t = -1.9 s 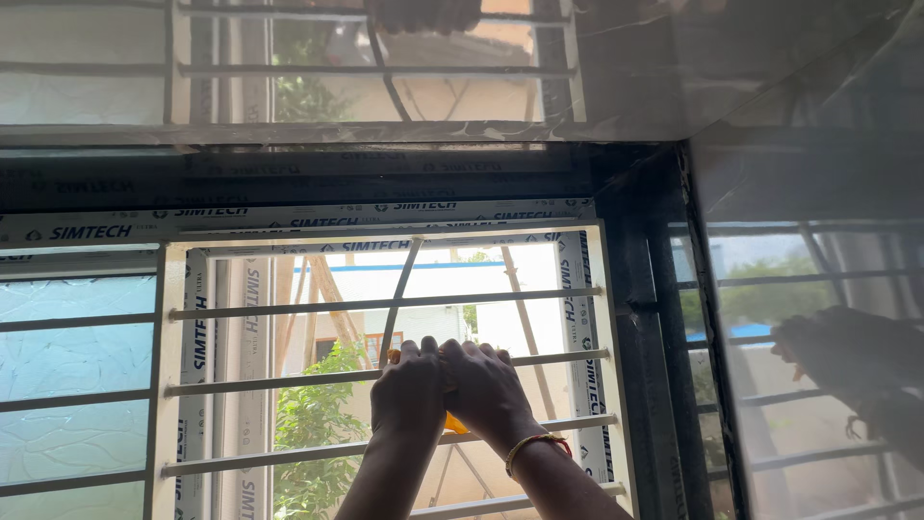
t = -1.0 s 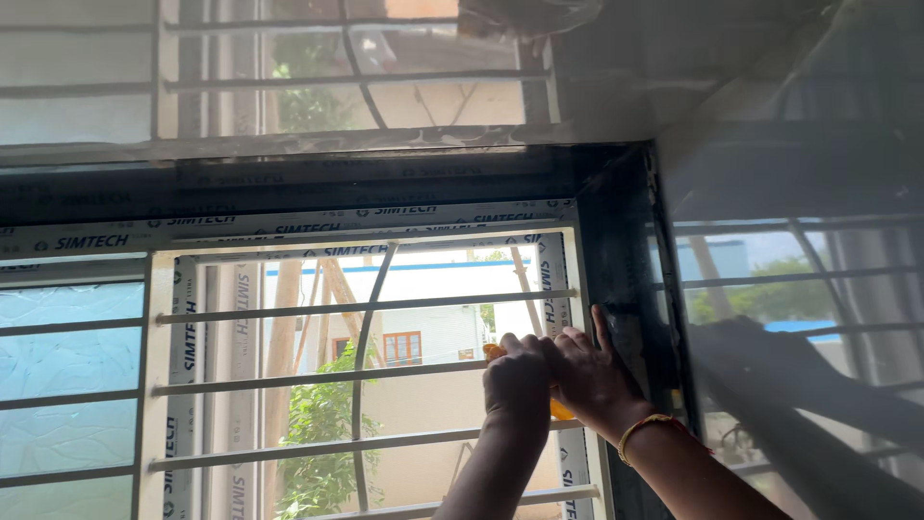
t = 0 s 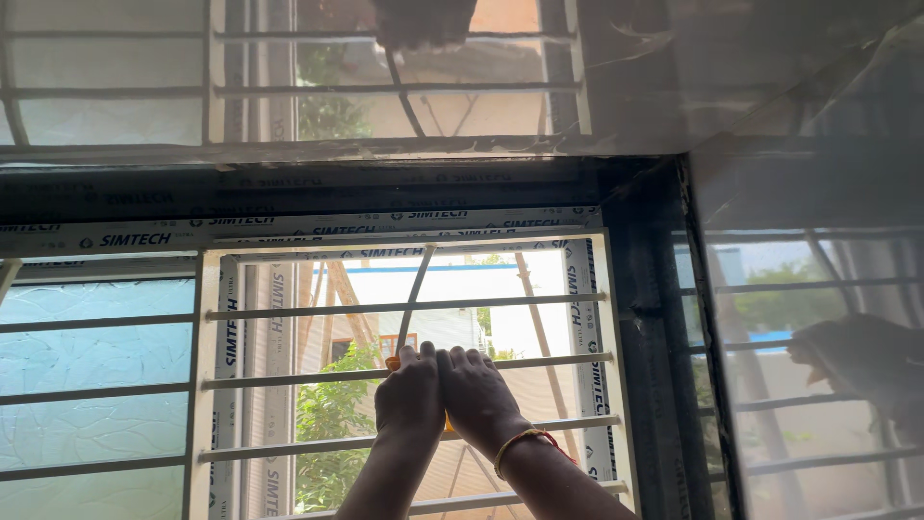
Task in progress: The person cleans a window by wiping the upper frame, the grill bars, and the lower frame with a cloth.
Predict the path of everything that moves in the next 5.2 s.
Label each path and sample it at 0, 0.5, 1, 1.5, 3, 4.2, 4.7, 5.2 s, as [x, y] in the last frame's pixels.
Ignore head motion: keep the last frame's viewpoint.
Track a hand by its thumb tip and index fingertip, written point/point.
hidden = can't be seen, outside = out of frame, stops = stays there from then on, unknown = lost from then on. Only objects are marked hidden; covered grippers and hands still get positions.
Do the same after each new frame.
orange cleaning cloth: [446, 422] [498, 355] [440, 359] [438, 424] [450, 422] [461, 359] [470, 362] [418, 424]
left hand: [433, 374]/[426, 361] [531, 352]/[517, 349] [476, 363]/[464, 357] [423, 370]/[416, 362] [429, 389]/[423, 364] [489, 365]/[476, 359] [500, 365]/[489, 359] [410, 392]/[407, 360]
right hand: [446, 383]/[442, 361] [544, 359]/[543, 346] [475, 382]/[483, 356] [436, 384]/[435, 368] [440, 394]/[433, 349] [490, 370]/[502, 354] [498, 373]/[510, 359] [419, 390]/[422, 368]

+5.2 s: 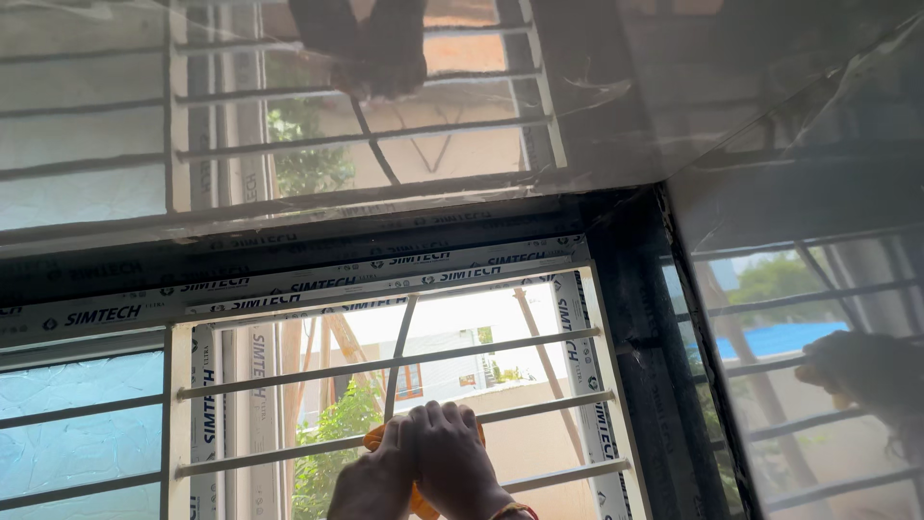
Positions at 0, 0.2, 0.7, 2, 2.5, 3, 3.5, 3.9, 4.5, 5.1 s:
orange cleaning cloth: [419, 495] [455, 487] [563, 461] [415, 463] [533, 422] [532, 391] [424, 443] [492, 444] [444, 442] [542, 417]
left hand: [409, 458]/[404, 422] [463, 452]/[453, 422] [544, 454]/[530, 397] [439, 504]/[385, 384] [532, 419]/[511, 386] [520, 430]/[511, 378] [434, 489]/[414, 380] [484, 441]/[466, 408] [419, 446]/[418, 417] [528, 428]/[516, 397]
right hand: [418, 457]/[420, 432] [439, 434]/[446, 424] [536, 422]/[540, 383] [406, 456]/[393, 396] [521, 414]/[520, 372] [507, 418]/[516, 380] [431, 458]/[423, 405] [500, 437]/[484, 400] [446, 447]/[449, 408] [550, 415]/[546, 381]

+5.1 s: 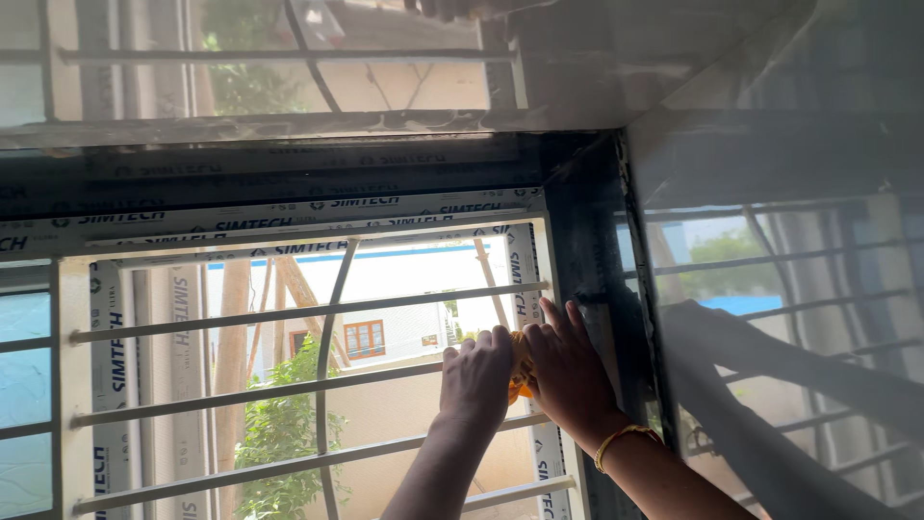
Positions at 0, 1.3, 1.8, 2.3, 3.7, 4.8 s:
orange cleaning cloth: [520, 370] [427, 411] [549, 386] [482, 323] [540, 318] [537, 315]
left hand: [505, 380]/[495, 349] [409, 386]/[409, 356] [526, 374]/[522, 344] [465, 320]/[469, 275] [513, 320]/[512, 290] [512, 338]/[497, 294]
right hand: [528, 368]/[527, 334] [431, 401]/[428, 346] [548, 357]/[536, 330] [488, 318]/[489, 271] [557, 300]/[550, 278] [553, 301]/[540, 272]

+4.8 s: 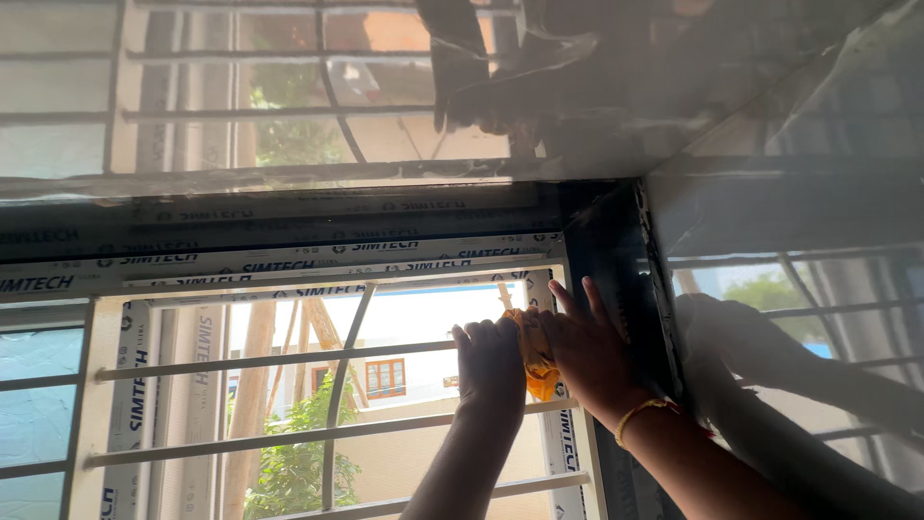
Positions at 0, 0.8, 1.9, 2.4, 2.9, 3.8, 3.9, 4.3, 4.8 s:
orange cleaning cloth: [536, 355] [413, 375] [417, 373] [515, 350] [520, 349] [403, 293] [400, 301] [412, 286] [425, 300]
left hand: [510, 380]/[492, 333] [376, 373]/[400, 319] [384, 378]/[398, 322] [485, 360]/[485, 302] [492, 381]/[484, 320] [370, 305]/[364, 263] [369, 306]/[361, 267] [376, 292]/[368, 252] [388, 283]/[391, 254]
right hand: [551, 340]/[536, 309] [431, 364]/[422, 334] [421, 359]/[409, 341] [534, 334]/[507, 307] [547, 361]/[527, 312] [428, 281]/[423, 255] [428, 287]/[422, 261] [436, 268]/[433, 255] [451, 273]/[441, 252]

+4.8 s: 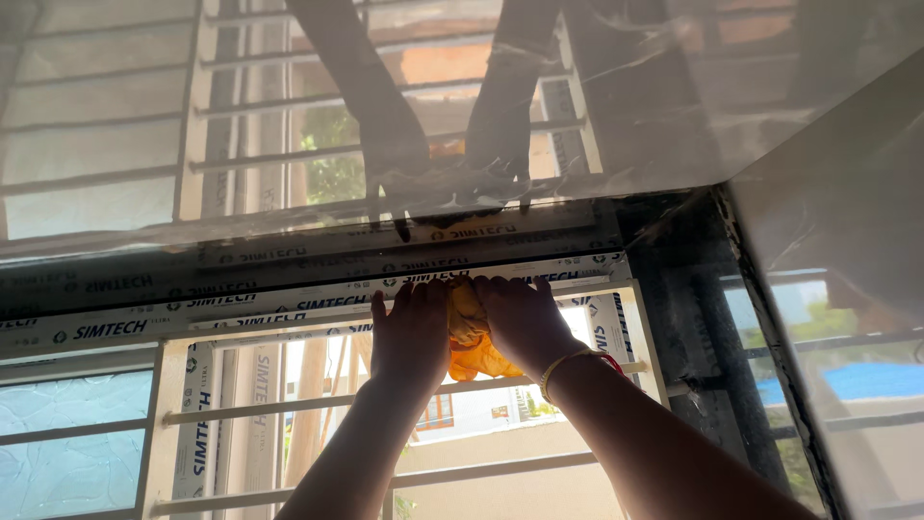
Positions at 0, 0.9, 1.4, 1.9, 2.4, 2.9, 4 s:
orange cleaning cloth: [471, 335] [468, 337] [490, 345] [594, 333] [606, 327] [517, 346] [588, 330]
left hand: [431, 318]/[434, 288] [440, 326]/[431, 292] [465, 332]/[448, 280] [571, 309]/[549, 274] [585, 308]/[578, 283] [489, 321]/[485, 303] [560, 303]/[549, 280]
right hand: [497, 306]/[485, 283] [460, 351]/[450, 267] [486, 340]/[466, 287] [587, 310]/[572, 277] [603, 312]/[599, 284] [511, 339]/[517, 305] [574, 315]/[569, 287]

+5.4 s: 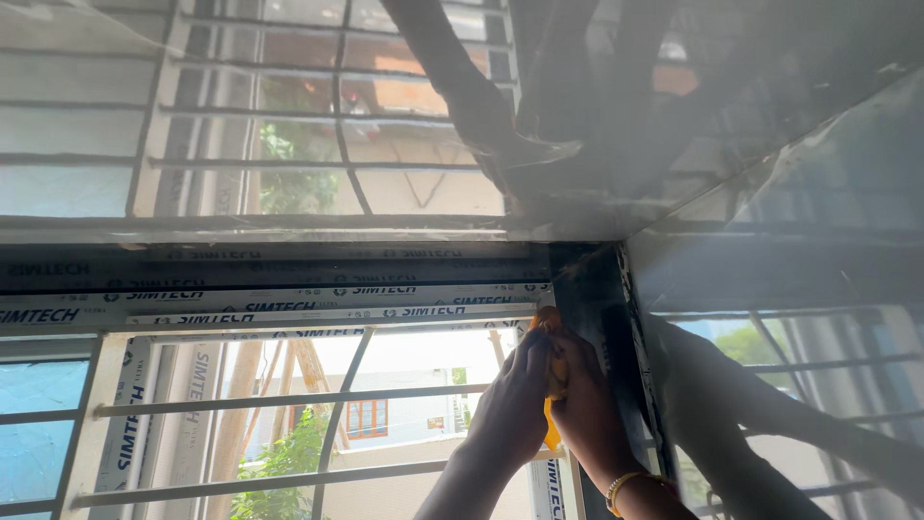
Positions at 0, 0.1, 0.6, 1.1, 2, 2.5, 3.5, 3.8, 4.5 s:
orange cleaning cloth: [554, 376] [554, 370] [401, 391] [350, 387] outside outside outside outside outside
left hand: [533, 400]/[543, 339] [532, 407]/[540, 343] [382, 360]/[389, 310] [334, 375]/[340, 323] outside outside outside outside outside
right hand: [555, 385]/[553, 331] [546, 388]/[548, 332] [408, 372]/[405, 307] [326, 365]/[337, 327] outside outside outside outside outside

